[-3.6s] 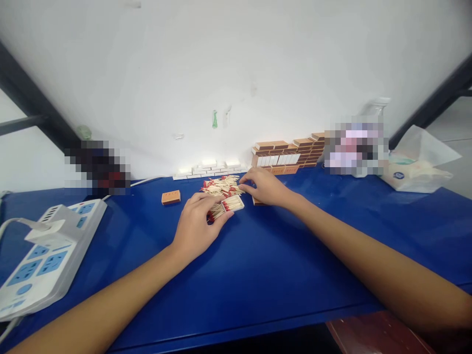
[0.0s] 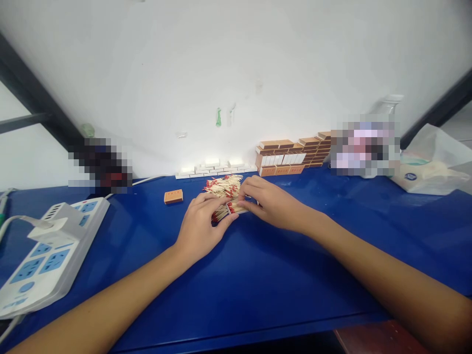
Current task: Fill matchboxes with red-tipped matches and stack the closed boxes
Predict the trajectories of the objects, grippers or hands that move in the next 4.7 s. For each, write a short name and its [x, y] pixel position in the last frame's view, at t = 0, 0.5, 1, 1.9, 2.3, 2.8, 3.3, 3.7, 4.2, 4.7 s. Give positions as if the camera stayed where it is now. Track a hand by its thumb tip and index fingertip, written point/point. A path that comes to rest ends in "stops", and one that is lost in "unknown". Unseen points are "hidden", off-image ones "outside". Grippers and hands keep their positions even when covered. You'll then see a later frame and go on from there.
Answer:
orange-brown matchbox sleeve: [263, 201] [263, 201] [263, 201] [263, 201] [265, 195] [255, 199] [254, 200] [252, 198] [251, 197] [245, 202]
right hand: [239, 203]/[242, 206] [242, 201]/[236, 206] [241, 203]/[241, 207] [263, 204]/[258, 189] [265, 201]/[265, 193] [257, 209]/[250, 196] [257, 209]/[249, 196] [256, 208]/[247, 193] [255, 208]/[246, 192] [250, 215]/[240, 195]

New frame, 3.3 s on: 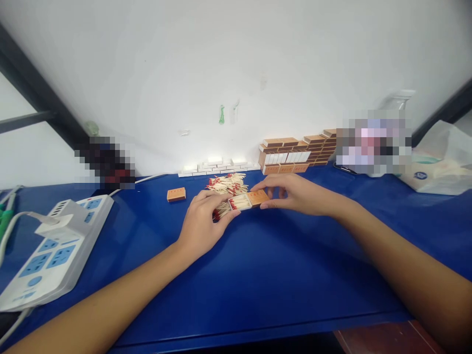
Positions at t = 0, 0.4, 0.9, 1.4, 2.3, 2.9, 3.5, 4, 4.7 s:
orange-brown matchbox sleeve: [258, 198] [256, 196] [255, 194] [249, 200] [229, 198] [175, 190] [170, 185] stops
white matchbox tray: hidden hidden hidden hidden hidden hidden hidden [227, 160] [235, 209]
left hand: [238, 211]/[233, 196] [237, 209]/[232, 194] [237, 208]/[232, 194] [241, 213]/[235, 194] [225, 208]/[227, 190] [179, 199]/[177, 185] [179, 190]/[174, 178] [197, 190]/[200, 183] [230, 219]/[222, 204]
right hand: [261, 207]/[253, 194] [260, 206]/[250, 191] [258, 206]/[249, 190] [254, 213]/[243, 193] [247, 209]/[237, 187] [258, 195]/[253, 188] [267, 189]/[263, 189] [224, 164]/[223, 161] [246, 214]/[247, 219]

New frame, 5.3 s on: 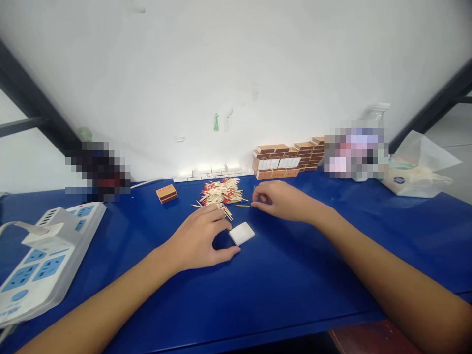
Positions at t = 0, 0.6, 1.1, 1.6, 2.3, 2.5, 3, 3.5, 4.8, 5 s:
white matchbox tray: [241, 233] [242, 233] [240, 227] [245, 238] [248, 251] [247, 243] [239, 223] [234, 220] [234, 226] [234, 224]
red-tipped match: [243, 206] [243, 205] [240, 223] [243, 235] [246, 249] [245, 242] [238, 222] [233, 220] hidden hidden
red-tipped match: hidden hidden hidden hidden [230, 208] [229, 208] [243, 208] [241, 208] [233, 227] [234, 226]
left hand: [239, 250]/[232, 235] [245, 250]/[236, 232] [238, 236]/[232, 226] [241, 249]/[236, 238] [242, 263]/[236, 251] [240, 255]/[237, 242] [235, 234]/[228, 222] [230, 230]/[222, 223] [233, 233]/[221, 230] [231, 232]/[223, 226]
right hand: [255, 204]/[258, 205] [246, 204]/[251, 207] [243, 220]/[248, 223] [241, 212]/[246, 216] [235, 210]/[238, 210] [232, 209]/[235, 211] [247, 207]/[252, 210] [244, 206]/[247, 209] [235, 227]/[239, 224] [238, 224]/[240, 220]

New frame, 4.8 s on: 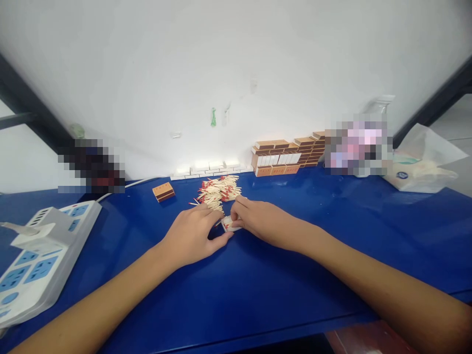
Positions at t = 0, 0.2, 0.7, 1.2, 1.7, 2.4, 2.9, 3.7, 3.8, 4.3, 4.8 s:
small bunch of red-tipped matches: hidden hidden hidden hidden hidden hidden [233, 194] [236, 192] [239, 191] [235, 198] [231, 214]
left hand: [230, 232]/[219, 228] [229, 231]/[220, 224] [229, 231]/[220, 225] [229, 231]/[220, 226] [230, 231]/[221, 225] [231, 233]/[224, 222] [230, 233]/[224, 223] [229, 232]/[222, 222] [228, 230]/[222, 221] [226, 227]/[220, 218] [226, 226]/[217, 221]
right hand: [232, 226]/[236, 222] [236, 222]/[237, 218] [238, 220]/[238, 221] [237, 220]/[237, 226] [236, 223]/[238, 226] [239, 198]/[242, 193] [236, 196]/[240, 195] [239, 192]/[241, 195] [241, 191]/[242, 193] [241, 199]/[240, 202] [238, 215]/[236, 217]

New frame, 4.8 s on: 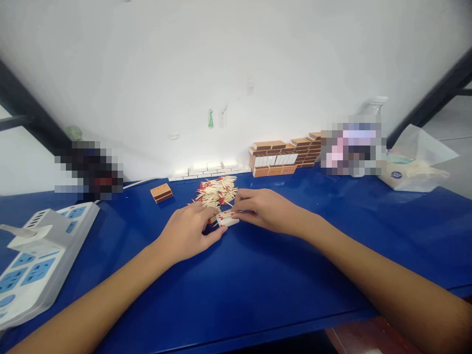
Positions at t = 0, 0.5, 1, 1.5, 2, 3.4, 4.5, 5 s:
small bunch of red-tipped matches: [229, 214] [228, 220] [230, 220] [229, 220] [228, 224] [228, 226] [232, 225] hidden
right hand: [236, 216]/[234, 217] [235, 221]/[234, 222] [241, 216]/[235, 218] [238, 211]/[235, 215] [234, 221]/[234, 224] [233, 223]/[231, 225] [233, 203]/[236, 206] [231, 203]/[235, 205]

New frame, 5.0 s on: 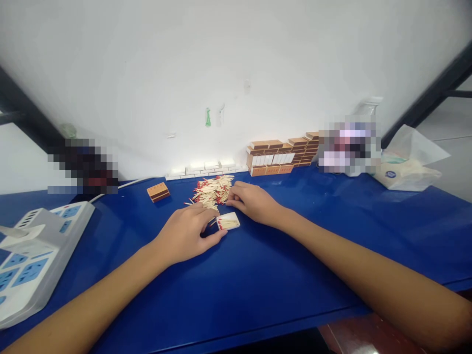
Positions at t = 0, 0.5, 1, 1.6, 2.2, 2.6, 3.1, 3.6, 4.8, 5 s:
small bunch of red-tipped matches: [225, 201] [223, 202] [225, 204] [228, 206] [232, 203] [225, 218] stops
right hand: [229, 202]/[233, 204] [227, 201]/[230, 202] [230, 205]/[234, 205] [232, 205]/[235, 207] [235, 201]/[240, 204] [228, 216]/[230, 220] [232, 217]/[233, 217] [229, 217]/[231, 218] [226, 221]/[227, 221] [225, 222]/[227, 223]

